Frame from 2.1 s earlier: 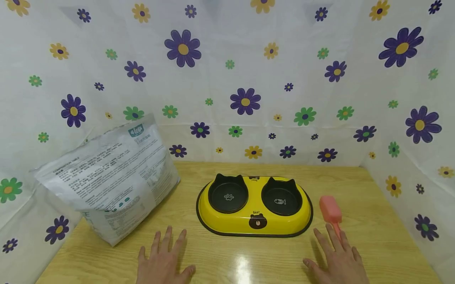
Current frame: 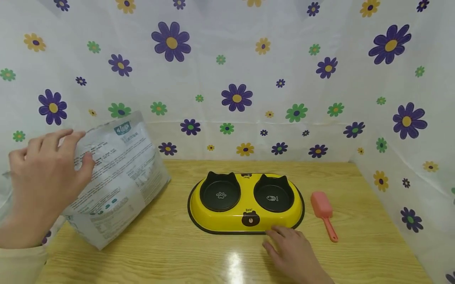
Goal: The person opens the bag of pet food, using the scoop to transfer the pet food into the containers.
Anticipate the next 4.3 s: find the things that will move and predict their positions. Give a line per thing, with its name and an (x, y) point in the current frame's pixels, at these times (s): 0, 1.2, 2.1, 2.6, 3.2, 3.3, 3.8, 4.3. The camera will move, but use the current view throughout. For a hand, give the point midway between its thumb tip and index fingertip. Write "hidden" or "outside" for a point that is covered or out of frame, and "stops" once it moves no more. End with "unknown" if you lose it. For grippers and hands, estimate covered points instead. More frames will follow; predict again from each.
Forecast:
teal and white pet food bag: (104, 180) (112, 184) (145, 203) (150, 207) (152, 210) stops
left hand: (87, 145) (102, 151) (162, 196) (183, 217) (190, 222) (190, 221) (191, 220) (191, 224)
right hand: (256, 233) (248, 233) (228, 232) (205, 212) (193, 215) stops

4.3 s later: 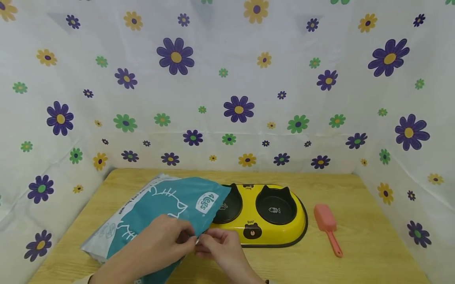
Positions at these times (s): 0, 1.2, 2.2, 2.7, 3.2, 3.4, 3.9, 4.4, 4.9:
teal and white pet food bag: (153, 222) (154, 225) (151, 222) (152, 221) (152, 222) (152, 222) (153, 224) (146, 223) (140, 216)
left hand: (192, 237) (191, 239) (184, 217) (183, 214) (185, 216) (184, 216) (174, 218) (156, 217) (150, 213)
right hand: (192, 228) (196, 227) (199, 216) (209, 218) (208, 218) (209, 220) (210, 233) (182, 242) (173, 235)

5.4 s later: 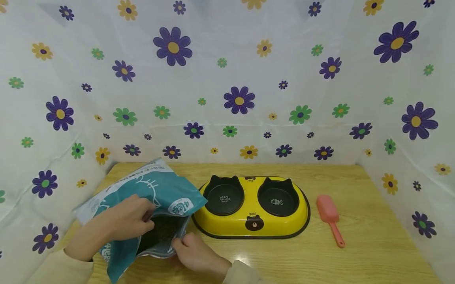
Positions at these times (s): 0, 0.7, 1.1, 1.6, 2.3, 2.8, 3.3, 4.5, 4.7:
left hand: (146, 217) (137, 210) (144, 210) (152, 210) stops
right hand: (168, 242) (181, 246) (183, 226) (188, 221) (233, 212) (289, 207) (313, 218) (327, 212) (321, 209)

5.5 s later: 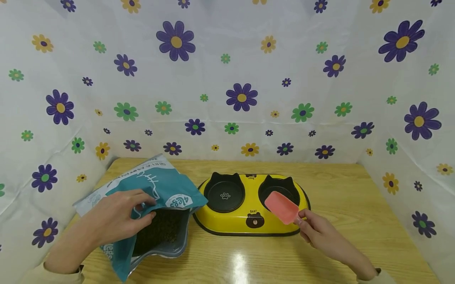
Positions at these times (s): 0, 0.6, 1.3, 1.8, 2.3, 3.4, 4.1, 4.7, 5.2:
pink plastic scoop: (287, 211) (254, 230) (191, 237) (173, 224) (176, 224) (181, 230) (206, 218) (237, 192) (237, 192)
right hand: (284, 218) (253, 233) (197, 241) (182, 231) (179, 235) (195, 228) (216, 217) (240, 199) (236, 197)

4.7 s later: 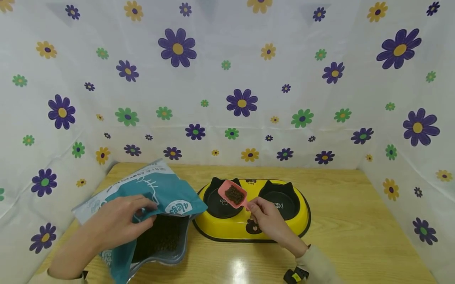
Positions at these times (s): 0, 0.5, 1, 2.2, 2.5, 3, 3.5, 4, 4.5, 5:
pink plastic scoop: (237, 197) (238, 197) (239, 197) (234, 198) (230, 216) (219, 238) (189, 242) (176, 234) (174, 233) (175, 240)
right hand: (239, 204) (236, 202) (236, 204) (235, 206) (235, 220) (227, 237) (198, 244) (182, 242) (178, 239) (175, 242)

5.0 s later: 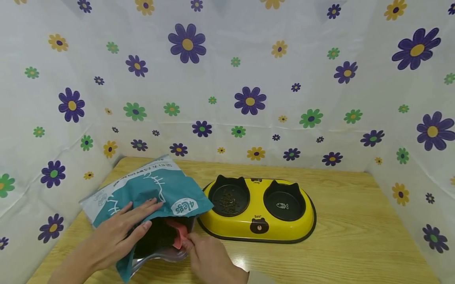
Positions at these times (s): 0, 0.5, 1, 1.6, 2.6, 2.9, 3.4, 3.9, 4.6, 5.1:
teal and white pet food bag: (146, 214) (146, 214) (146, 213) (146, 213) (146, 202) stops
pink plastic scoop: (179, 236) (176, 237) (179, 234) (173, 241) (203, 217) (228, 208) (245, 199) (243, 198) stops
left hand: (157, 208) (154, 210) (153, 209) (152, 208) (149, 181) (148, 179) (149, 181) stops
right hand: (180, 237) (180, 235) (185, 234) (179, 238) (211, 221) (232, 213) (245, 204) (239, 203) stops

